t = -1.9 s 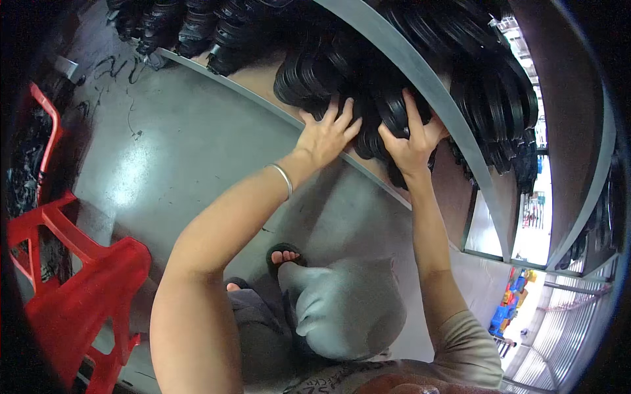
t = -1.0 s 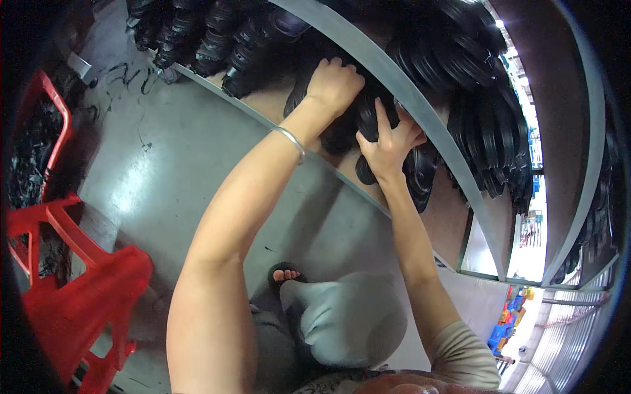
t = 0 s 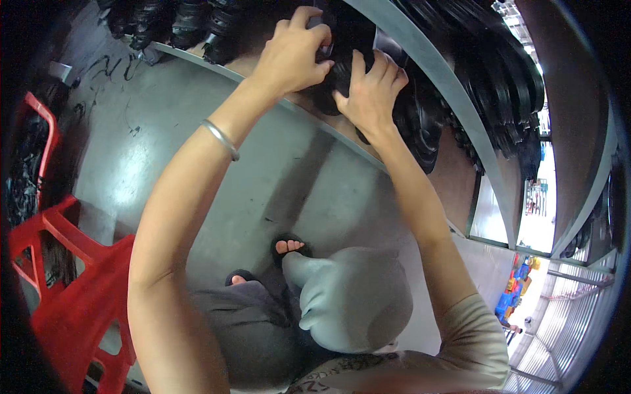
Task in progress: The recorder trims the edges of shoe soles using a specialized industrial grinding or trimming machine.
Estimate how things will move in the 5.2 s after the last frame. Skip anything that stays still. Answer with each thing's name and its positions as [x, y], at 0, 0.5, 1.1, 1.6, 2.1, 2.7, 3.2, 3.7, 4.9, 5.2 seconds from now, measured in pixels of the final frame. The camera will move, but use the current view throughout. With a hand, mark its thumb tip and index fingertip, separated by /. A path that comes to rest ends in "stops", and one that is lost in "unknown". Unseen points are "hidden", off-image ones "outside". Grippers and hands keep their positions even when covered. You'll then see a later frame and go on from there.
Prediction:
stack of smooth black soles: [353, 79] [351, 67] [379, 72] [374, 63] [381, 71] [366, 73] [355, 79] [354, 75] [353, 63] [353, 63]
bundle of rough-edged black soles: [210, 25] [210, 25] [210, 25] [210, 25] [210, 25] [210, 25] [210, 25] [210, 25] [210, 25] [210, 0]
left hand: [337, 57]/[327, 41] [326, 59]/[320, 37] [330, 54]/[333, 32] [345, 111]/[348, 99] [342, 100]/[344, 91] [338, 105]/[339, 97] [318, 63]/[339, 42] [306, 60]/[329, 40] outside outside
right hand: [339, 90]/[354, 51] [338, 93]/[345, 57] [410, 41]/[412, 30] [378, 79]/[382, 43] [391, 78]/[397, 61] [385, 57]/[386, 56] [375, 58]/[377, 48] [373, 50]/[372, 44] outside/[285, 25] outside/[269, 12]

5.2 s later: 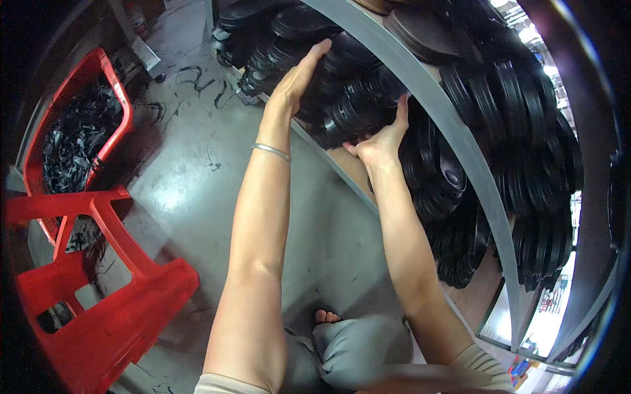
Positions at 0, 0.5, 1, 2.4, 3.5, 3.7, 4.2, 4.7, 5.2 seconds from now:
bundle of rough-edged black soles: [345, 94] [350, 102] [336, 115] hidden hidden hidden hidden hidden hidden
left hand: [328, 43]/[322, 54] [331, 66]/[307, 77] [317, 77]/[318, 86] unknown
right hand: [410, 96]/[375, 104] [406, 109]/[373, 116] [397, 103]/[350, 105] unknown

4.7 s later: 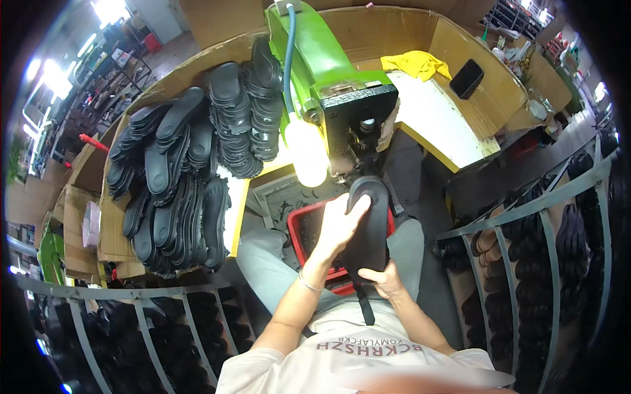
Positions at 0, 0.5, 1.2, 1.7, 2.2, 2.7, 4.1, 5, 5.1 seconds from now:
black shoe sole: [367, 231] [385, 191] [315, 214] [350, 211] [347, 197] [349, 200] [374, 179] [347, 212] [345, 212]
left hand: [365, 200]/[365, 198] [356, 206]/[353, 198] [280, 236]/[277, 227] [353, 204]/[347, 207] [348, 215]/[345, 202] [344, 224]/[337, 215] [350, 214]/[341, 203] [358, 262]/[348, 260] [359, 261]/[350, 256]
right hand: [360, 272]/[363, 253] [432, 221]/[433, 203] [370, 194]/[372, 174] [368, 216]/[377, 201] [377, 191]/[383, 185] [365, 192]/[372, 184] [428, 200]/[430, 193] [345, 202]/[361, 174] [347, 205]/[361, 177]

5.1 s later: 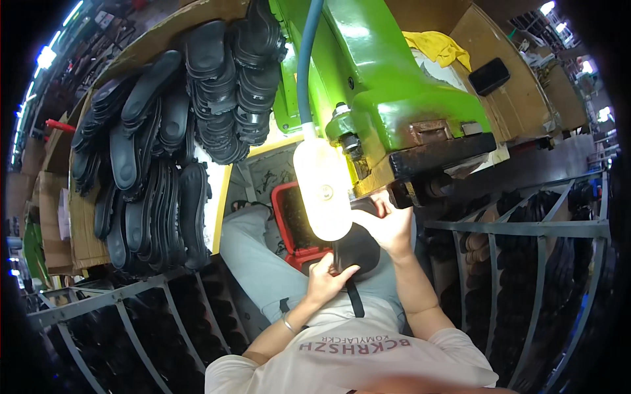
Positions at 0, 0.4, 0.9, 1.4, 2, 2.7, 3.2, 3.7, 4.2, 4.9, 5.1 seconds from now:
black shoe sole: [358, 241] [421, 88] [413, 80] stops
black shoe sole: [258, 32] [258, 32] [219, 75] [330, 262] [366, 243] [379, 222] [335, 252] [371, 250] [384, 223] [355, 243] [368, 242]
left hand: [356, 267]/[347, 260] [254, 94]/[241, 85] [207, 127]/[189, 117] [296, 278]/[283, 233] [369, 221]/[366, 217] [335, 223]/[331, 213] [320, 263]/[318, 243] [351, 234]/[347, 218] [345, 221]/[338, 211] [339, 272]/[330, 267] [368, 270]/[360, 260]
right hand: [355, 217]/[375, 184] [446, 126]/[454, 121] [379, 177]/[379, 174] [362, 264]/[354, 243] [361, 284]/[360, 264] [427, 198]/[433, 175] [365, 208]/[369, 189] [383, 288]/[383, 271] [444, 185]/[443, 170] [355, 210]/[371, 174] [367, 215]/[376, 186]

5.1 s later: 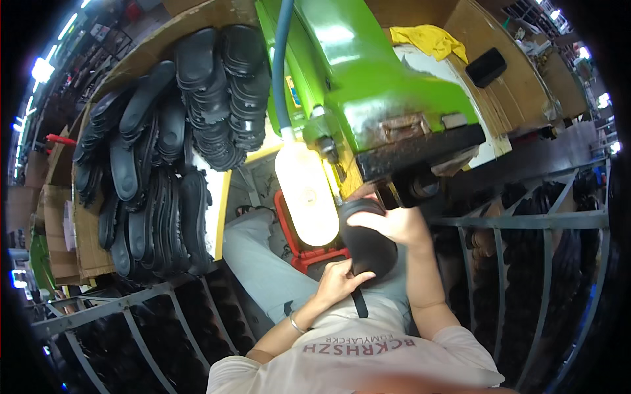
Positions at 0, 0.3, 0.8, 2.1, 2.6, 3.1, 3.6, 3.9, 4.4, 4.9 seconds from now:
black shoe sole: [412, 75] [412, 75] [412, 75] [406, 108] [411, 145] [395, 87] [386, 88] hidden hidden hidden
black shoe sole: [368, 241] [474, 96] [434, 99] [437, 99] [437, 99] [437, 99] [439, 93] [432, 67] hidden hidden
black shoe sole: [196, 58] [196, 58] [175, 80] [351, 243] [395, 220] [377, 250] [322, 246] [360, 244] [369, 245] [402, 222]
left hand: [370, 269]/[361, 260] [253, 126]/[235, 114] [158, 117]/[140, 119] [315, 207]/[328, 198] [405, 152]/[404, 160] [348, 198]/[346, 192] [271, 215]/[286, 209] [324, 207]/[331, 195] [371, 214]/[366, 217] [361, 217]/[355, 207]
right hand: [365, 215]/[373, 184] [500, 136]/[512, 133] [431, 124]/[451, 130] [415, 147]/[426, 141] [422, 192]/[432, 183] [387, 119]/[395, 112] [417, 116]/[428, 104] [376, 255]/[370, 234] [351, 300]/[344, 279] [445, 232]/[444, 216]

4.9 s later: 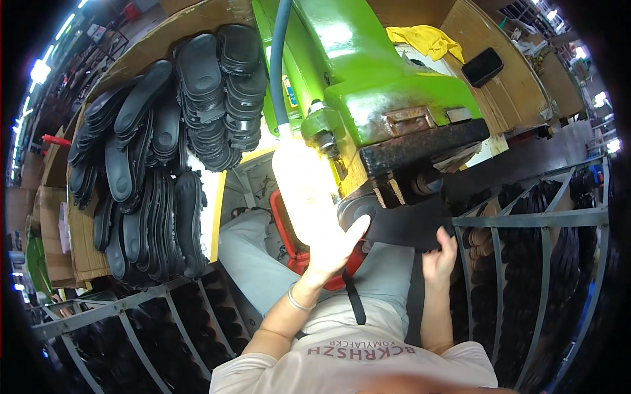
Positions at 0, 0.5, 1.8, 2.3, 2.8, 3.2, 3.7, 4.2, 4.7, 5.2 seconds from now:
black shoe sole: [396, 222] [347, 234] [378, 223] [365, 221] [374, 220] [300, 239] [336, 235] [308, 243] [370, 240] [428, 94]
left hand: [354, 218]/[349, 208] [299, 242]/[294, 228] [333, 217]/[327, 202] [314, 236]/[306, 220] [323, 223]/[317, 213] [252, 241]/[244, 230] [325, 231]/[309, 222] [289, 241]/[269, 237] [350, 250]/[342, 236] [258, 71]/[224, 61]
right hand: [441, 231]/[439, 215] [408, 199]/[410, 184] [441, 178]/[437, 168] [429, 191]/[433, 170] [442, 166]/[440, 155] [368, 202]/[370, 186] [406, 187]/[408, 171] [363, 208]/[364, 186] [378, 199]/[395, 173] [428, 120]/[443, 117]

